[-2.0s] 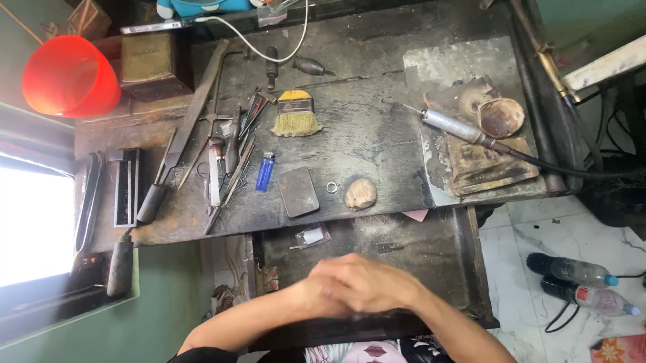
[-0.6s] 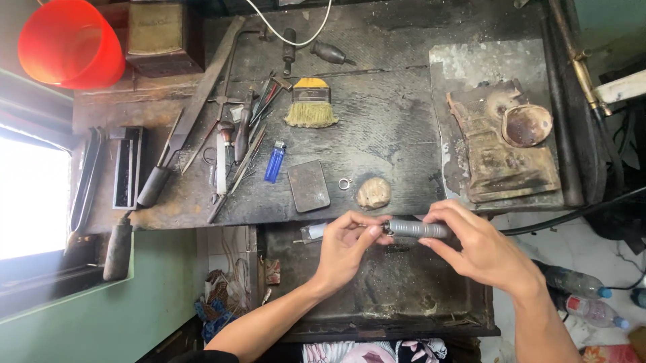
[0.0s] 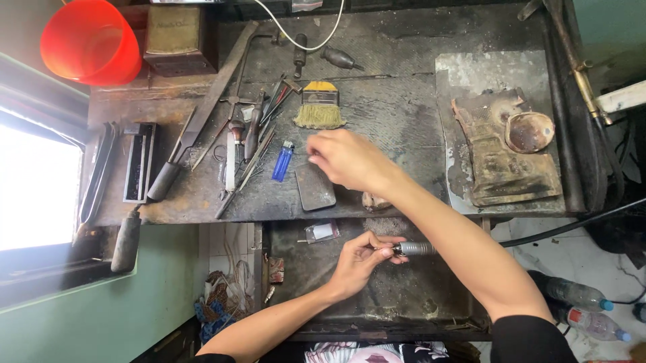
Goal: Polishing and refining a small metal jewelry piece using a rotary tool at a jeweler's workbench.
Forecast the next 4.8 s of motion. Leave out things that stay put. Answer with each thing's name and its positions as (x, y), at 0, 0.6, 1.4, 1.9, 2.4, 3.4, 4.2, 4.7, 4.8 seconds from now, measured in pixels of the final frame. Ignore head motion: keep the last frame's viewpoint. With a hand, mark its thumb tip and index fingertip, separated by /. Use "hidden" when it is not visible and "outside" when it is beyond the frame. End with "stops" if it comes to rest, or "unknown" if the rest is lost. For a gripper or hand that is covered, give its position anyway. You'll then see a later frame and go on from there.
silver rotary tool handpiece: (414, 248) (395, 247) (395, 248) (424, 247) (456, 246) (407, 226) (451, 229) stops
small chuck key: hidden hidden hidden hidden hidden (403, 224) (427, 247) (423, 238) (423, 238)
thin metal rotary bit: hidden hidden hidden hidden hidden (383, 220) (401, 222) stops
left hand: (388, 251)/(380, 254) (387, 251)/(378, 254) (387, 252)/(379, 255) (387, 252)/(378, 255) (388, 256)/(392, 250) (397, 232)/(390, 213) (406, 232)/(411, 224) (410, 237)/(415, 227) (410, 238)/(415, 224)
right hand: (317, 158)/(316, 155) (280, 148)/(264, 149) (290, 143)/(257, 121) (267, 137)/(265, 138) (256, 136)/(257, 138) (416, 224)/(399, 195) (431, 258)/(443, 245) (423, 248)/(434, 244) (423, 250)/(436, 245)

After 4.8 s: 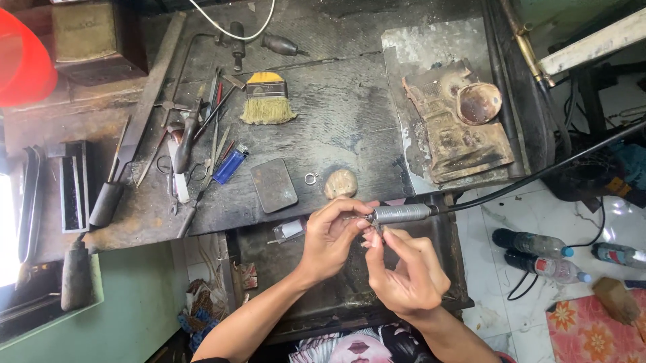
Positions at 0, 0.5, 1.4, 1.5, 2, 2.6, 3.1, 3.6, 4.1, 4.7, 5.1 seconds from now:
silver rotary tool handpiece: (402, 213) (404, 218) (387, 205) (392, 206) (382, 209) (397, 180) (391, 179) stops
thin metal rotary bit: (353, 216) (357, 221) hidden hidden hidden hidden (225, 153) (227, 135) hidden hidden hidden
left hand: (365, 224)/(368, 210) (368, 229)/(371, 220) (348, 212)/(348, 209) (347, 212)/(348, 209) (338, 215)/(343, 216) (251, 187)/(241, 177) (231, 180)/(229, 165) (230, 149)/(226, 145) (291, 215)/(297, 183) (287, 208)/(291, 196) (270, 170)/(272, 146)
right hand: (377, 236)/(387, 230) (376, 241)/(388, 234) (352, 236)/(358, 211) (347, 238)/(354, 213) (370, 228)/(342, 218) (383, 179)/(378, 173) (374, 178)/(369, 170) stops

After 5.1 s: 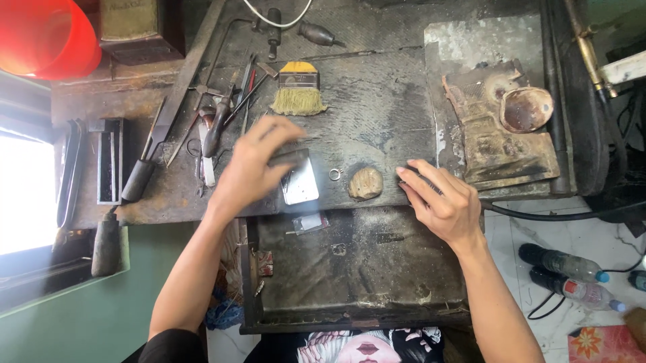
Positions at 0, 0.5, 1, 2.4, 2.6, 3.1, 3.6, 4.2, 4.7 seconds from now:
small hinged metal tin: (299, 182) (297, 168) (296, 167) (292, 173) stops
slim metal needle file: (222, 176) (222, 176) (222, 176) (222, 176) (222, 176) (222, 176) (222, 176) (222, 176) (211, 147)
left hand: (302, 161)/(306, 137) (282, 134)/(282, 116) (307, 213)/(275, 155) (304, 215)/(296, 187) (308, 219)/(302, 188) (314, 226)/(305, 196) (315, 224)/(303, 192) (252, 177)/(239, 165) (219, 167)/(222, 163)

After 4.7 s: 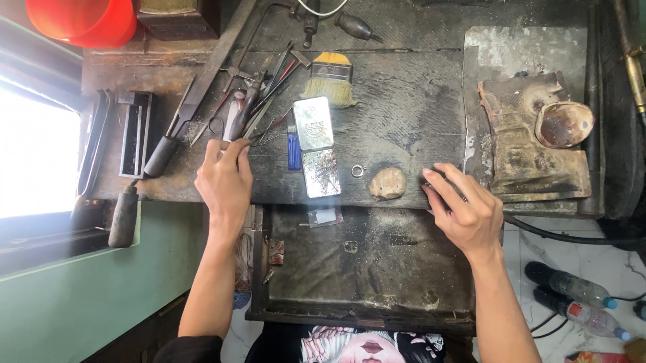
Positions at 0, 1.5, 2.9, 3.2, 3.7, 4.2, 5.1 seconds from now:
slim metal needle file: (252, 126) (239, 149) stops
left hand: (245, 149)/(248, 145) (294, 178)/(289, 165) (326, 225)/(327, 188) (319, 218)/(322, 178) (322, 227)/(331, 178) (320, 230)/(331, 180) (320, 218)/(320, 170)

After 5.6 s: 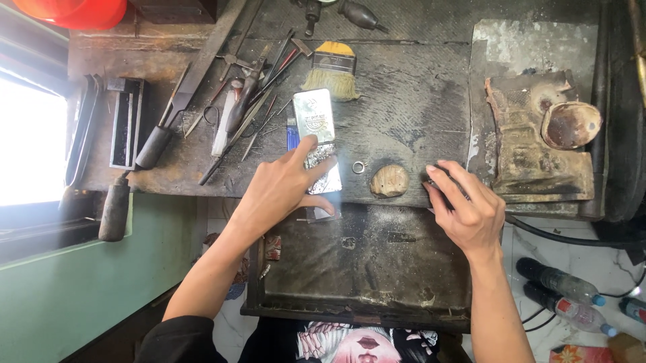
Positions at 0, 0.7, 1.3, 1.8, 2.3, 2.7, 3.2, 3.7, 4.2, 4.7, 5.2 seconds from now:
small hinged metal tin: (321, 156) (321, 156) (321, 156) (321, 156) (321, 156) (321, 156) (322, 156) (359, 208) (325, 160) stops
slim metal needle file: (235, 138) (235, 138) (235, 138) (235, 138) (235, 138) (235, 138) (235, 138) (235, 138) (235, 138) (239, 137) (255, 136)
left hand: (332, 210)/(329, 160) (318, 213)/(317, 166) (323, 210)/(328, 164) (316, 207)/(311, 174) (316, 201)/(309, 174) (315, 199)/(308, 178) (326, 206)/(315, 133) (352, 254)/(351, 187) (327, 203)/(314, 146) (237, 164)/(220, 156) (279, 166)/(267, 162)

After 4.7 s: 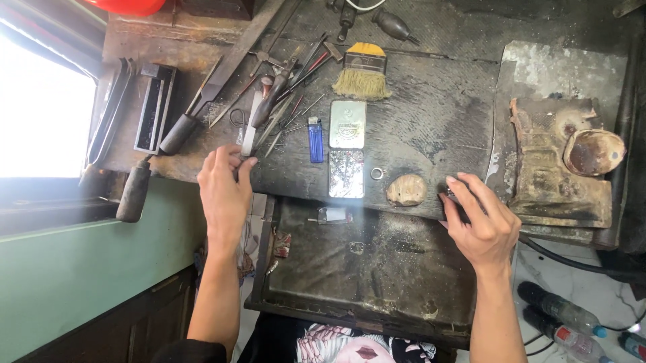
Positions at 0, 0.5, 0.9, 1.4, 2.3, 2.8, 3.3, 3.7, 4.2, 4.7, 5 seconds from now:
slim metal needle file: (264, 134) (289, 136) (298, 142) stops
flat white stick: (251, 129) (259, 125) (259, 125) (250, 104) (252, 126) stops
left hand: (256, 160)/(240, 151) (298, 166)/(287, 161) (290, 149)/(283, 139) (276, 139)/(282, 130) (300, 158)/(307, 152) (318, 152)/(322, 147) (373, 137)/(380, 129) (352, 123)/(351, 123) (338, 174)/(345, 159) (323, 170)/(329, 167) (312, 195)/(327, 188)

